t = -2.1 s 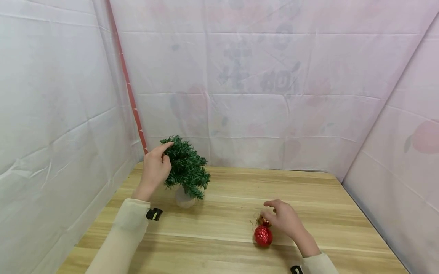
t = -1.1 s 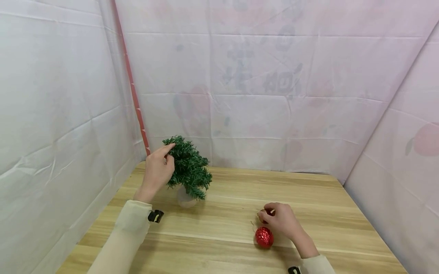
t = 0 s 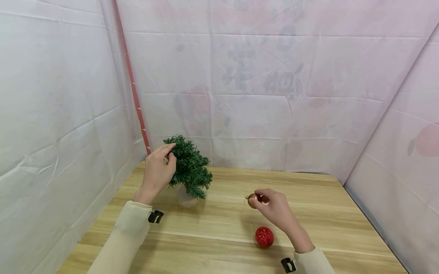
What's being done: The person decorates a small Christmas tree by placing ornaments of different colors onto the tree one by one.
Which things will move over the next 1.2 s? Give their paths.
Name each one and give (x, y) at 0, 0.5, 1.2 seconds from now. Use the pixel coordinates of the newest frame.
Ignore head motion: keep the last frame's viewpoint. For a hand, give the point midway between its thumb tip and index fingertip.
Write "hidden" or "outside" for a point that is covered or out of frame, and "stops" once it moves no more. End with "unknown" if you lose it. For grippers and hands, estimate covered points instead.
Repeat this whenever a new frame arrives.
shiny copper ball ornament: (254, 201) (249, 195) (239, 189)
left hand: (176, 149) (178, 149) (193, 157)
right hand: (256, 199) (250, 195) (239, 189)

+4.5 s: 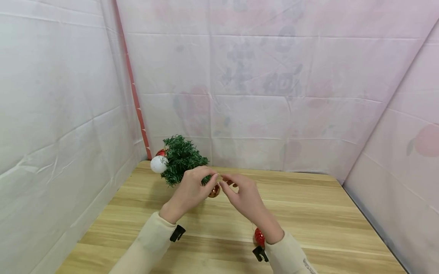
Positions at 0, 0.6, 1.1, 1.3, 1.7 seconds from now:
shiny copper ball ornament: (213, 190) (210, 191) (206, 184) (204, 184) (199, 179)
left hand: (223, 179) (215, 179) (205, 176) (201, 174) (195, 168)
right hand: (223, 181) (216, 179) (209, 174) (207, 171) (202, 166)

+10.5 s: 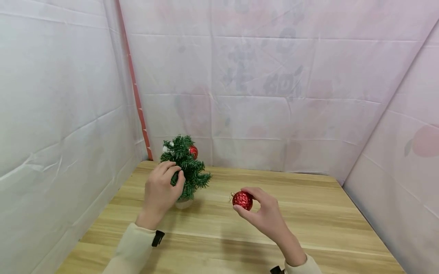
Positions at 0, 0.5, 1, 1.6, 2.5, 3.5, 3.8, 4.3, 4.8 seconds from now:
red textured ball ornament: (242, 201) (235, 196) (228, 193) (224, 191) (224, 197) (215, 201) (211, 199) (205, 200) (201, 196)
left hand: (184, 172) (200, 180) (210, 186) (214, 190) (215, 185) (217, 186) (215, 186) (211, 187) (204, 182)
right hand: (241, 203) (234, 198) (226, 193) (222, 192) (223, 198) (216, 200) (217, 190) (211, 189) (206, 184)

